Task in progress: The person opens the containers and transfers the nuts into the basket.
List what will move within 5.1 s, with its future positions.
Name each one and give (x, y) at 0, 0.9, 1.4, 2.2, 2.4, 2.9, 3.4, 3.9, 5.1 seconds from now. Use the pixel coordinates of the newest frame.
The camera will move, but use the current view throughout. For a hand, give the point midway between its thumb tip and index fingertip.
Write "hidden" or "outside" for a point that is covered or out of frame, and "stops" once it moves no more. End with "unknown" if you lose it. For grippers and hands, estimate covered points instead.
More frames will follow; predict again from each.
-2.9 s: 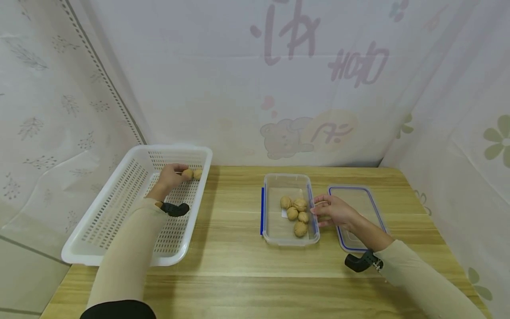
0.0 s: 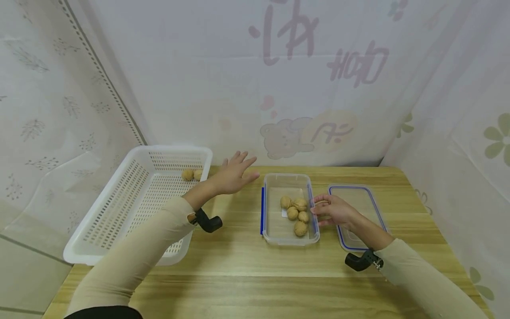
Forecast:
walnut: (300, 205) (300, 205) (300, 205) (300, 205) (301, 203) (301, 203) (299, 202) (297, 195) (277, 168)
left hand: (251, 166) (287, 180) (295, 183) (300, 198) (299, 201) (298, 205) (297, 203) (294, 196) (274, 168)

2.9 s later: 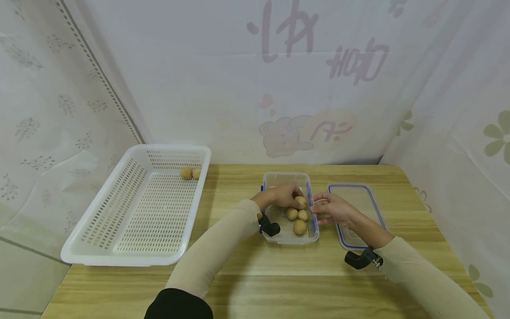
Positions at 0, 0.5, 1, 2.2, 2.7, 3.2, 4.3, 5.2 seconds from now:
walnut: (300, 202) (299, 201) (297, 193) (276, 167) (253, 156) (227, 150) (174, 159) (171, 171)
left hand: (298, 203) (296, 202) (294, 194) (273, 167) (250, 155) (223, 150) (168, 158) (163, 170)

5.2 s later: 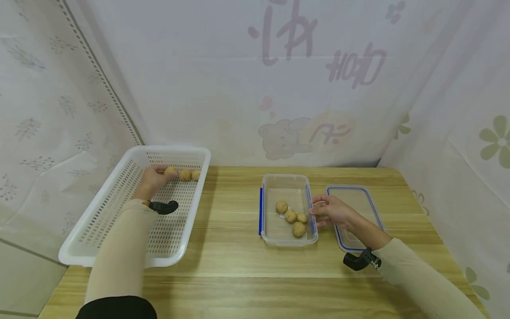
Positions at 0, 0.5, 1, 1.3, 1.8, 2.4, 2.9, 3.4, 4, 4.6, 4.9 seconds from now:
left hand: (162, 172) (165, 171) (162, 168) (159, 167) (150, 152) (167, 149) (190, 152) (214, 157) (247, 166) (273, 182) (280, 189)

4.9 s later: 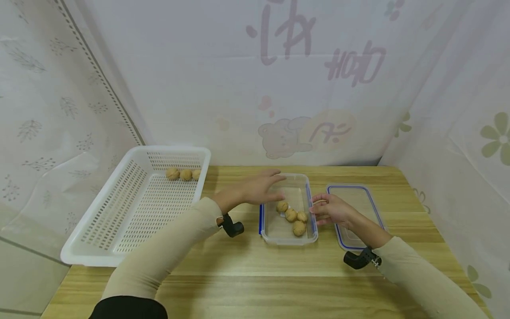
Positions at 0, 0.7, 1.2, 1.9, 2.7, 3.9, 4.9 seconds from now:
walnut: (282, 206) (282, 206) (283, 205) (283, 206) (286, 195) (249, 160) (181, 154)
left hand: (280, 187) (283, 202) (279, 203) (274, 206) (283, 194) (246, 159) (174, 150)

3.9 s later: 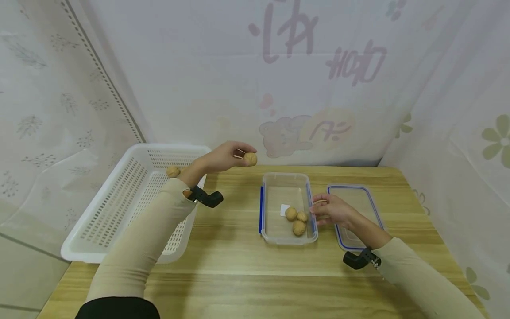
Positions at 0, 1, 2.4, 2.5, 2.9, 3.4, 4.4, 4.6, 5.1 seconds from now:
walnut: (250, 159) (181, 152) (160, 172) stops
left hand: (246, 158) (175, 149) (150, 171) (150, 171) (149, 170) (143, 161) (167, 147) (180, 146) (209, 150)

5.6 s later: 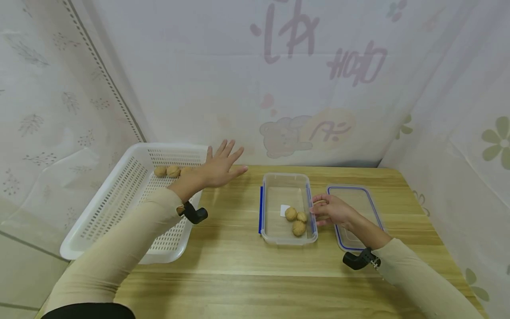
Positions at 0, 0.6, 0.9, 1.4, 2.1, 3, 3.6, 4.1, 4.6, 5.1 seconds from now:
walnut: (291, 214) (291, 214) (291, 214) (291, 214) (291, 214) (292, 213) (295, 205) (293, 192) (274, 177) (253, 167)
left hand: (239, 157) (272, 172) (282, 181) (292, 195) (292, 210) (288, 215) (292, 207) (292, 193) (273, 178) (250, 167)

